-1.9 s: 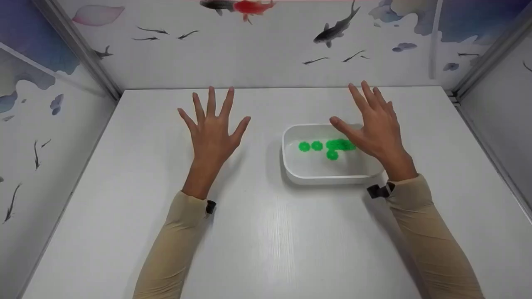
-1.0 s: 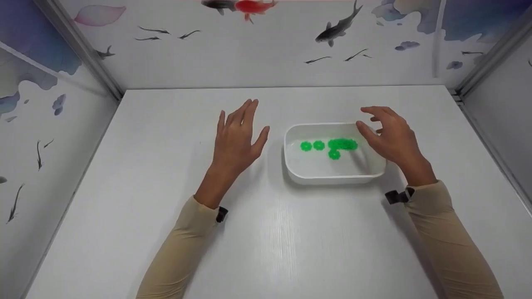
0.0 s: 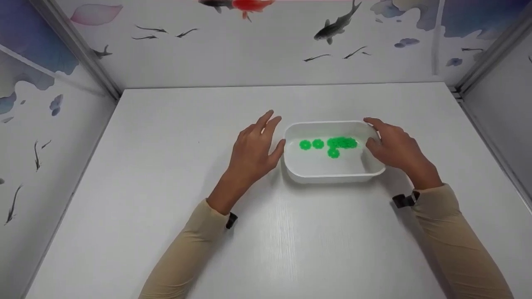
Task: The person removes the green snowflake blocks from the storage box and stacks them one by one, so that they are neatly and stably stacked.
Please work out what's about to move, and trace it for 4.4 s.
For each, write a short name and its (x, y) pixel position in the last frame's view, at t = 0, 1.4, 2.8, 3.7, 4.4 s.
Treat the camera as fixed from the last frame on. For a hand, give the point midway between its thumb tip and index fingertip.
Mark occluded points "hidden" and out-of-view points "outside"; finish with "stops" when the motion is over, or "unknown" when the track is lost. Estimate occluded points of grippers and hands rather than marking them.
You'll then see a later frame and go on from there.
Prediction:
left hand: (285, 130) (308, 141) (320, 146) (315, 143) (315, 147)

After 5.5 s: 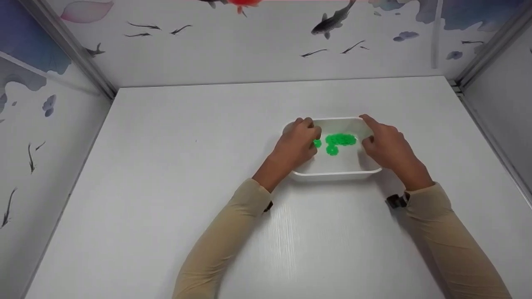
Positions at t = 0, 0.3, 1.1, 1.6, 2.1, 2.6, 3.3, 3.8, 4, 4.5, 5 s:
green snowflake block: hidden (314, 142) (284, 136) (271, 134) (263, 144) (258, 154) stops
left hand: (319, 142) (321, 141) (294, 139) (281, 137) (274, 146) (269, 156) (267, 157) (269, 152) (272, 145) (293, 141) (309, 145)

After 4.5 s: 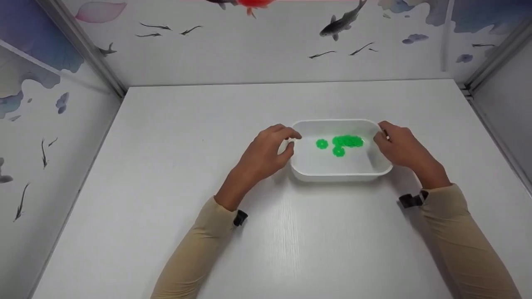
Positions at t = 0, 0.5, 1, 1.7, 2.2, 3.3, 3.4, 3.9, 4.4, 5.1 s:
left hand: (300, 142) (316, 146) (327, 146) (333, 145) (330, 144) (325, 144) stops

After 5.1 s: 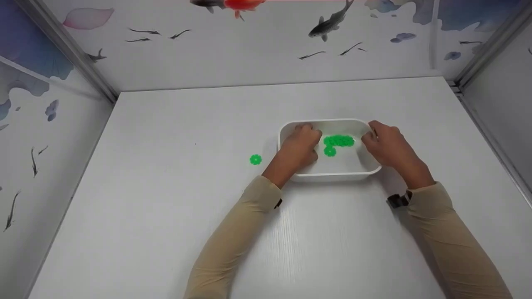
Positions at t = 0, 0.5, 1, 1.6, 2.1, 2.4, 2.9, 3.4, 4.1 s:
green snowflake block: hidden hidden hidden (308, 143) (277, 142) (266, 140) (254, 150) (253, 155) (256, 158)
left hand: (317, 148) (320, 150) (324, 150) (316, 144) (288, 143) (277, 143) (264, 152) (264, 157) (264, 161)

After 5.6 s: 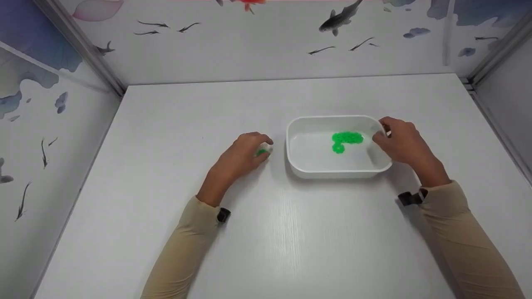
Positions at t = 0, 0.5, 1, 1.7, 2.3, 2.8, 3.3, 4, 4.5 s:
left hand: (275, 151) (280, 143) (298, 144) (326, 147) (341, 151) (346, 154) (344, 153) (341, 152) (337, 154)

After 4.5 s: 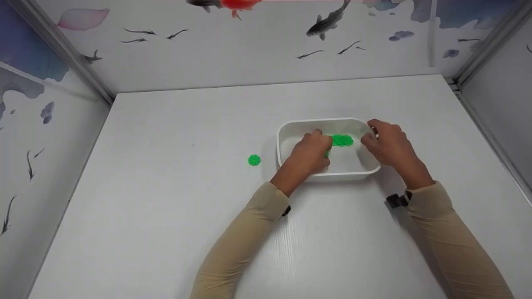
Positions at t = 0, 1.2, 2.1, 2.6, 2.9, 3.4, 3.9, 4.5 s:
green snowflake block: (326, 154) (323, 156) (321, 151) (319, 149) (311, 149) (300, 146) (283, 142) (271, 144)
left hand: (328, 157) (324, 159) (327, 151) (327, 151) (318, 151) (308, 150) (292, 145) (282, 146)

